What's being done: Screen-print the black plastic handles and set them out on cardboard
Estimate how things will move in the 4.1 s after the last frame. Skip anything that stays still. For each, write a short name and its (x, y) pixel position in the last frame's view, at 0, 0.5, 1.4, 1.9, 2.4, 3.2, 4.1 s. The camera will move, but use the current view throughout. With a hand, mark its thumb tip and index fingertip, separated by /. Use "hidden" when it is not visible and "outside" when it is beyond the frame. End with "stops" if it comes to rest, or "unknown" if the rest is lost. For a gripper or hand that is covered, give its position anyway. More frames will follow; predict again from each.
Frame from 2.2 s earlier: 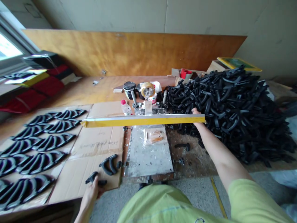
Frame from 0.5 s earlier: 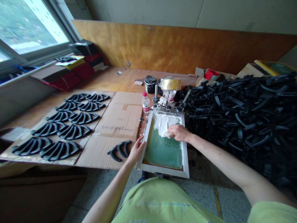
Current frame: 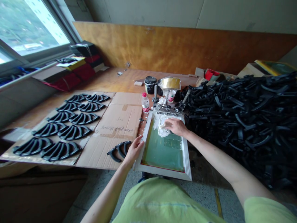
aluminium screen-printing frame with green mesh: (165, 144) (178, 114) (179, 115) (179, 115) (169, 135) (164, 143) (179, 116)
black plastic handle: hidden (168, 132) (110, 157) (110, 155) stops
black plastic handle: hidden hidden (195, 139) (168, 133) hidden hidden (104, 158)
left hand: (144, 142)/(143, 136) (135, 107)/(145, 109) (112, 158)/(113, 168) (127, 128)/(128, 133) (136, 122)/(145, 124) (144, 142)/(143, 138) (138, 108)/(144, 110)
right hand: (166, 128)/(163, 125) (180, 126)/(180, 124) (194, 144)/(196, 146) (171, 134)/(167, 133) (189, 122)/(186, 120) (169, 131)/(166, 132) (183, 122)/(183, 119)

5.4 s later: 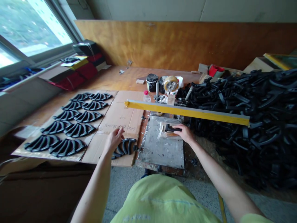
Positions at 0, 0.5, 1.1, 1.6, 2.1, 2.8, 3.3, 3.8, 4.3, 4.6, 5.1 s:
aluminium screen-printing frame with green mesh: (182, 113) (171, 135) (167, 140) (168, 141) (173, 136) (189, 104) stops
black plastic handle: (129, 146) (129, 146) (129, 146) (129, 146) (129, 146) (129, 146) (129, 146) (123, 138) (117, 142) (133, 123) (133, 124)
black plastic handle: (125, 147) (125, 147) (125, 147) (125, 147) (125, 147) (125, 147) (125, 147) (117, 142) (110, 147) (110, 147) (125, 137)
black plastic handle: (121, 149) (121, 149) (121, 149) (121, 149) (121, 149) (121, 149) (121, 149) (121, 149) (121, 149) (121, 149) (130, 141)
black plastic handle: (114, 157) (114, 157) (114, 157) (114, 157) (114, 157) (114, 157) (114, 157) (106, 156) (99, 156) (106, 151) (102, 153)
black plastic handle: (172, 129) hidden hidden hidden hidden (144, 147) (102, 165) (100, 162) (98, 160) (98, 155) (96, 160)
small ink-covered squeegee: hidden hidden (165, 126) (167, 133) hidden hidden hidden hidden hidden hidden hidden
left hand: (123, 129)/(124, 134) (139, 122)/(146, 124) (146, 140)/(146, 136) (146, 139)/(146, 136) (138, 122)/(145, 123) (139, 142)/(144, 147) (101, 162)/(108, 167) unknown
right hand: (175, 131)/(174, 129) (192, 122)/(188, 119) (170, 127)/(168, 127) (172, 134)/(166, 133) (188, 106)/(187, 104) (146, 148)/(144, 146) (126, 151)/(128, 148) (120, 147)/(119, 146) (117, 142)/(116, 142) (132, 129)/(131, 127) (124, 146)/(126, 142)

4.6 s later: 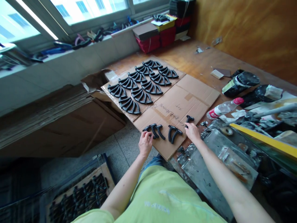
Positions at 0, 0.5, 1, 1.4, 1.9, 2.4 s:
black plastic handle: (175, 135) (177, 132) (172, 130) (172, 130) (178, 115) (197, 90)
black plastic handle: (170, 133) (171, 132) (167, 128) (167, 127) (174, 112) (194, 87)
black plastic handle: (161, 131) (161, 131) (163, 125) (162, 125) (170, 111) (191, 85)
black plastic handle: (154, 131) (151, 130) (158, 123) (158, 123) (166, 107) (189, 81)
black plastic handle: (148, 130) (144, 132) (153, 123) (153, 122) (161, 106) (185, 79)
left hand: (152, 135)/(152, 134) (155, 136)/(154, 135) (162, 130)/(162, 127) (169, 139)/(166, 129) (172, 120)/(172, 115) (193, 92)/(191, 88)
right hand: (186, 127)/(185, 124) (170, 138)/(172, 135) (168, 136)/(168, 133) (170, 135)/(169, 133) (174, 121)/(174, 118) (188, 96)/(190, 95)

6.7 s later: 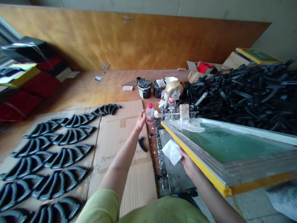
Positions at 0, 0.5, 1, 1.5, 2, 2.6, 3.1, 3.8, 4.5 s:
black plastic handle: (141, 144) (141, 144) (141, 144) (141, 144) (141, 144) hidden hidden (144, 146) (164, 178)
clear plastic bottle with red cap: (150, 113) (150, 112) (147, 144) (164, 171) (165, 170) (144, 137) (150, 112) stops
white tissue: hidden (177, 157) (187, 160) (190, 168) (189, 166) (189, 168) (199, 180) (186, 156) (176, 167)
left hand: (146, 114)/(147, 110) (154, 117)/(148, 112) (151, 155)/(145, 144) (169, 174)/(166, 161) (170, 176)/(167, 161) (150, 137)/(143, 131) (156, 113)/(149, 108) (146, 152)/(144, 153) (164, 182)/(164, 181)

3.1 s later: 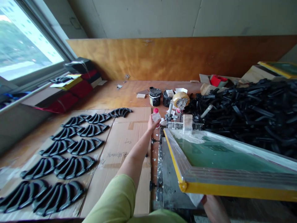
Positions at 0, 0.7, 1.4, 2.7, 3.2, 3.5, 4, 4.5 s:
black plastic handle: hidden (145, 149) (159, 186) (167, 184) hidden hidden hidden hidden
black plastic handle: hidden hidden hidden hidden hidden hidden (225, 131) (207, 153)
white tissue: (196, 199) (185, 168) (173, 177) hidden hidden hidden hidden hidden
left hand: (161, 120)/(156, 115) (146, 155)/(144, 156) (159, 191)/(159, 190) (167, 187)/(165, 188) unknown
right hand: (200, 184)/(195, 176) (186, 168)/(184, 164) (177, 194)/(165, 184) unknown

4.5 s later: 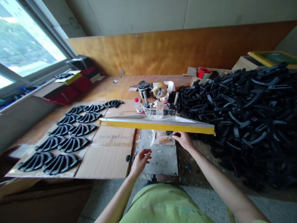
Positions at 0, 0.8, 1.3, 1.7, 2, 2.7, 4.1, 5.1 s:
aluminium screen-printing frame with green mesh: (158, 124) (161, 121) (155, 148) (158, 149) (158, 148) (159, 148) (154, 122) (172, 119)
black plastic handle: (174, 134) (159, 136) hidden hidden hidden hidden hidden hidden
small ink-covered squeegee: hidden hidden hidden (158, 122) (161, 123) (158, 141) hidden hidden
left hand: (151, 152)/(151, 151) (125, 122)/(130, 121) (128, 136)/(136, 136) (138, 146)/(138, 140) stops
right hand: (174, 136)/(172, 135) (161, 138)/(157, 137) unknown

